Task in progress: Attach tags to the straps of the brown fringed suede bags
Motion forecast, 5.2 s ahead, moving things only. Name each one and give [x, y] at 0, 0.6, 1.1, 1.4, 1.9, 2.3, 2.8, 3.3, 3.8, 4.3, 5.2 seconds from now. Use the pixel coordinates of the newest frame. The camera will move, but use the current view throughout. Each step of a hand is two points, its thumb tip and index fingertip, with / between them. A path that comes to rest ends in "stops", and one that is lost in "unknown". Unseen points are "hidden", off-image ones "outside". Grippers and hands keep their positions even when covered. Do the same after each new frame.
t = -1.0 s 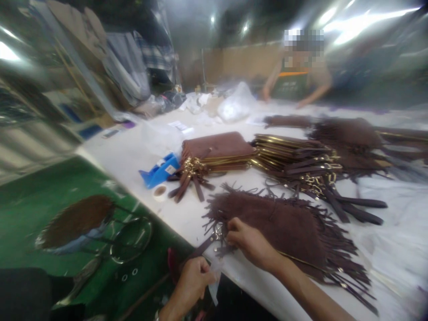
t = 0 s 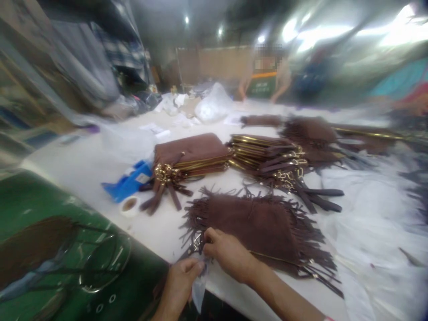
small clear plastic tag sleeve: [199, 285] [199, 271] [209, 278] [210, 269] [210, 269] [215, 261] [208, 258] [211, 260] [206, 281] [211, 280] [210, 289]
left hand: [204, 260]/[203, 273] [205, 248]/[205, 261] [211, 253]/[210, 258] [209, 248]/[207, 254] [208, 244]/[209, 251] [209, 242]/[208, 251] [214, 246]/[210, 261] [218, 254]/[216, 265] [209, 261]/[205, 270] [209, 250]/[207, 268] [206, 254]/[207, 262]
right hand: [207, 254]/[207, 256] [221, 246]/[214, 247] [222, 247]/[213, 245] [224, 251]/[213, 246] [221, 247]/[217, 250] [224, 246]/[220, 248] [219, 242]/[215, 244] [219, 244]/[217, 248] [215, 255]/[214, 260] [217, 261]/[218, 262] [212, 257]/[209, 263]

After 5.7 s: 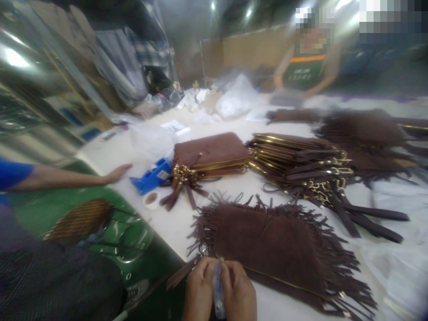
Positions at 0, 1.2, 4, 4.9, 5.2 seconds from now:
small clear plastic tag sleeve: [218, 290] [218, 292] [207, 289] [204, 286] [207, 293]
left hand: [217, 261]/[219, 269] [222, 262]/[217, 268] [222, 271]/[221, 276] [218, 273]/[216, 273] [218, 271]/[217, 274]
right hand: [225, 267]/[221, 270] [228, 281]/[219, 268] [236, 283]/[229, 283] [226, 272]/[217, 274] [229, 274]/[221, 255]

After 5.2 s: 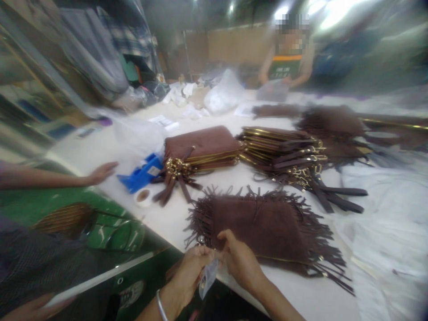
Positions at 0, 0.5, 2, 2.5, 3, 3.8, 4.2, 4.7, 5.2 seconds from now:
small clear plastic tag sleeve: [209, 276] [211, 278] [215, 285] [212, 283] [216, 293] [217, 305] [218, 302] [217, 310] [228, 313]
left hand: [218, 254]/[216, 258] [219, 249]/[217, 258] [219, 252]/[217, 258] [220, 255]/[216, 260] [218, 254]/[215, 262] [219, 260]/[217, 266] [217, 259]/[218, 269] [217, 262]/[217, 268] [221, 268]/[217, 273]
right hand: [228, 256]/[219, 241] [227, 258]/[219, 242] [226, 261]/[225, 260] [226, 266]/[224, 267] [220, 263]/[218, 269] [220, 260]/[220, 268] [221, 262]/[219, 268] [221, 265]/[218, 266] [224, 268]/[217, 267]

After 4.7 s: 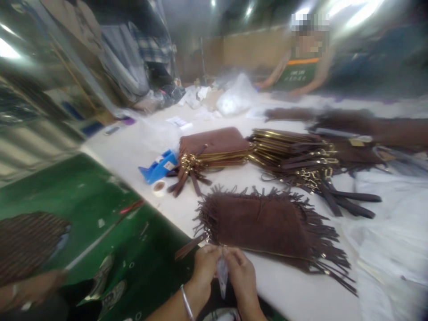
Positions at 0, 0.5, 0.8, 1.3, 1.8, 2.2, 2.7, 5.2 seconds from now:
small clear plastic tag sleeve: [222, 274] [230, 270] [237, 273] [237, 272] [235, 260] stops
left hand: [223, 247]/[222, 253] [226, 252]/[222, 255] [227, 249]/[222, 252] [233, 249]/[227, 260] [212, 250]/[212, 247] [211, 243]/[217, 230] [209, 237]/[215, 236] [229, 241]/[226, 237]
right hand: [226, 249]/[223, 251] [229, 251]/[223, 252] [241, 257]/[234, 254] [236, 276]/[229, 265] [260, 256]/[256, 240] [261, 244]/[248, 234] [260, 236]/[252, 230] [276, 257]/[273, 249]

